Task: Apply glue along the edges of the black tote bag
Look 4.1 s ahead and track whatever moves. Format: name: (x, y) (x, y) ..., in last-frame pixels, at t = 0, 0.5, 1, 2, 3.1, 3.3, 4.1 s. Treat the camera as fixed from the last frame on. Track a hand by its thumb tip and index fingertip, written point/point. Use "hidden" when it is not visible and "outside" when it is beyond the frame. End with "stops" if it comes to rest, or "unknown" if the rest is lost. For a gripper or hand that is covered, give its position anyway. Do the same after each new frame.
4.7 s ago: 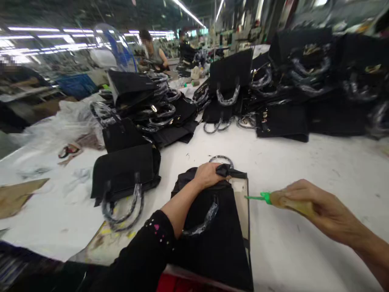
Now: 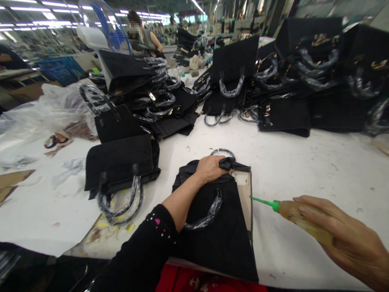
glue bottle with green nozzle: (301, 217) (304, 242) (304, 239) hidden (306, 246) (306, 259) (303, 247)
right hand: (312, 227)/(293, 214) (313, 238)/(288, 226) (311, 245)/(285, 233) unknown

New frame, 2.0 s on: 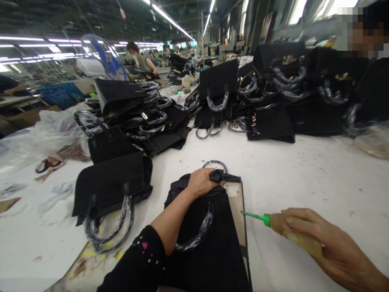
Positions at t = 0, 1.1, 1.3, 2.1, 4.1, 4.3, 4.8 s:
black tote bag with plastic-wrapped handles: (207, 234) (206, 233) (207, 234) (206, 234) (205, 232) (204, 233) (202, 216)
glue bottle with green nozzle: hidden (303, 260) (304, 275) (298, 261) (300, 262) (308, 276) (311, 265)
left hand: (224, 182)/(217, 181) (224, 181)/(217, 181) (224, 181)/(217, 181) (224, 181)/(217, 181) (222, 181)/(215, 181) (221, 182)/(215, 181) (213, 165)/(208, 163)

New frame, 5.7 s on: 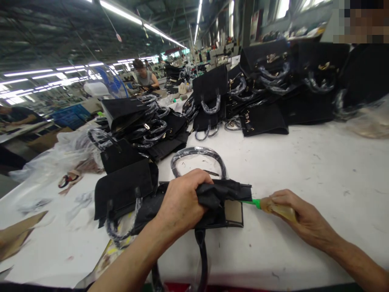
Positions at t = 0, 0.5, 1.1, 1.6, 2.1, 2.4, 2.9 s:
black tote bag with plastic-wrapped handles: (204, 206) (204, 209) (202, 214) (201, 216) (201, 218) (202, 220) (201, 224)
glue bottle with green nozzle: (277, 209) (282, 219) (281, 219) (279, 214) (283, 223) (282, 227) (281, 221)
left hand: (207, 194)/(211, 194) (205, 197)/(210, 195) (202, 198)/(210, 198) (200, 198)/(211, 199) (200, 200)/(211, 201) (200, 200)/(211, 202) (197, 204)/(211, 204)
right hand: (275, 212)/(271, 206) (278, 217)/(272, 211) (277, 216)/(272, 214) (278, 219)/(272, 216) (279, 223)/(273, 218) (278, 226)/(271, 225) (278, 221)/(270, 217)

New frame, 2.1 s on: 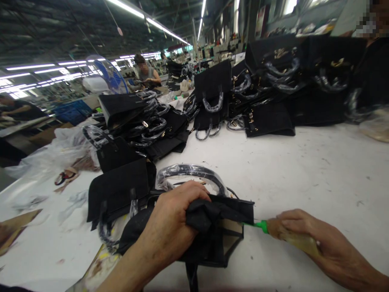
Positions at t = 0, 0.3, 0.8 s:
black tote bag with plastic-wrapped handles: (198, 230) (199, 234) (198, 238)

